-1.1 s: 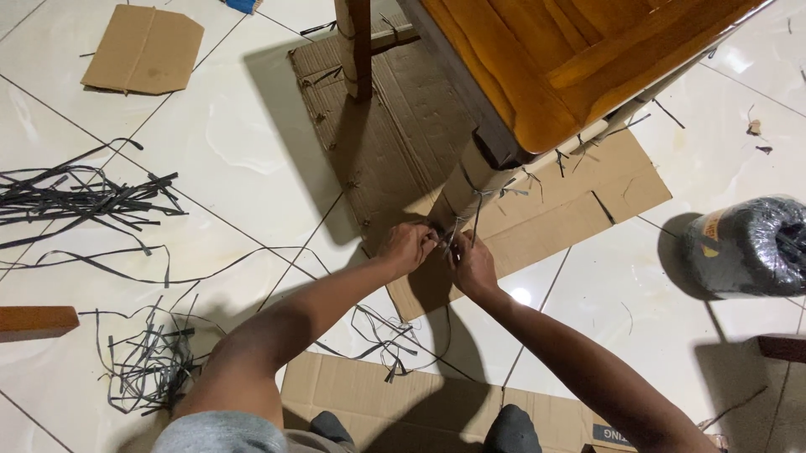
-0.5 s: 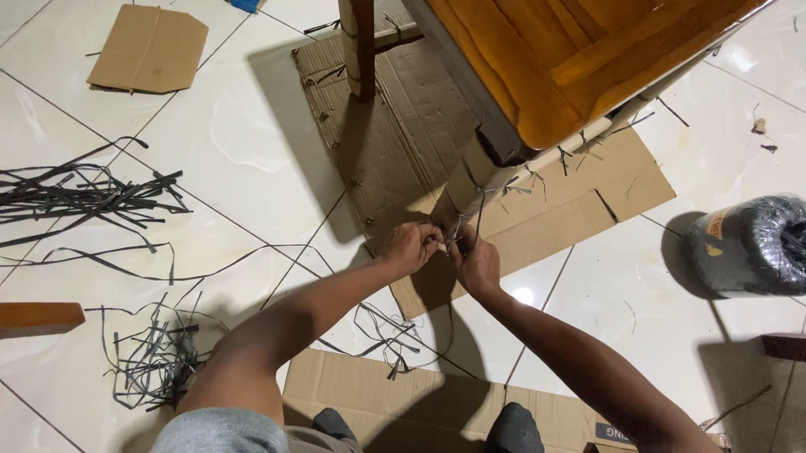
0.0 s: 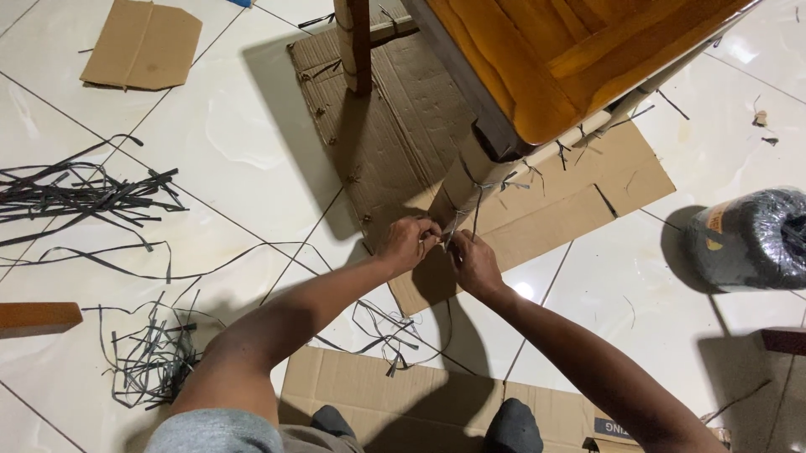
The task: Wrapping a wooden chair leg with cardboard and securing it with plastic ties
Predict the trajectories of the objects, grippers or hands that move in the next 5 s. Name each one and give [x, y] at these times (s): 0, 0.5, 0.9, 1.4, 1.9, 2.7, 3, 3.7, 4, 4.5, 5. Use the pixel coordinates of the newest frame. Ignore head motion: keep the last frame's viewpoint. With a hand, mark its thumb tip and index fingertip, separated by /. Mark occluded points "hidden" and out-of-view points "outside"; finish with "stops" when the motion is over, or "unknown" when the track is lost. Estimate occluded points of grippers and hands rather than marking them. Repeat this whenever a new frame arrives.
left hand: [433, 235]/[436, 237] [432, 247]/[433, 245] [422, 237]/[421, 240] [423, 231]/[420, 222] [429, 237]/[426, 246] [426, 236]/[432, 232] [439, 241]/[440, 235] [432, 247]/[438, 243] [429, 245]/[434, 241] [423, 234]/[428, 233] [428, 226]/[430, 230]
right hand: [450, 254]/[451, 249] [449, 250]/[450, 246] [454, 255]/[453, 245] [458, 254]/[457, 246] [453, 254]/[447, 248] [458, 248]/[454, 245] [439, 264]/[436, 263] [442, 234]/[445, 240] [445, 235]/[446, 238] stops

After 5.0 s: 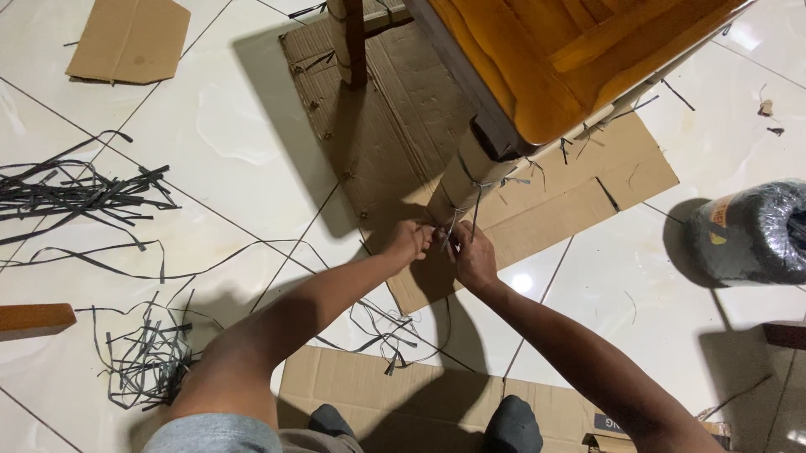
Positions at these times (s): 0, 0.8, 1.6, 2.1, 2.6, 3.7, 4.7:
left hand: [428, 226]/[430, 230] [439, 220]/[431, 226] [435, 236]/[434, 232] [433, 231]/[433, 232] [427, 220]/[424, 221] [427, 219]/[424, 220] [405, 165]/[409, 138]
right hand: [444, 242]/[450, 239] [444, 241]/[452, 240] [444, 239]/[446, 238] [444, 240]/[444, 238] [452, 243]/[453, 236] [455, 248]/[461, 253] [611, 117]/[601, 98]

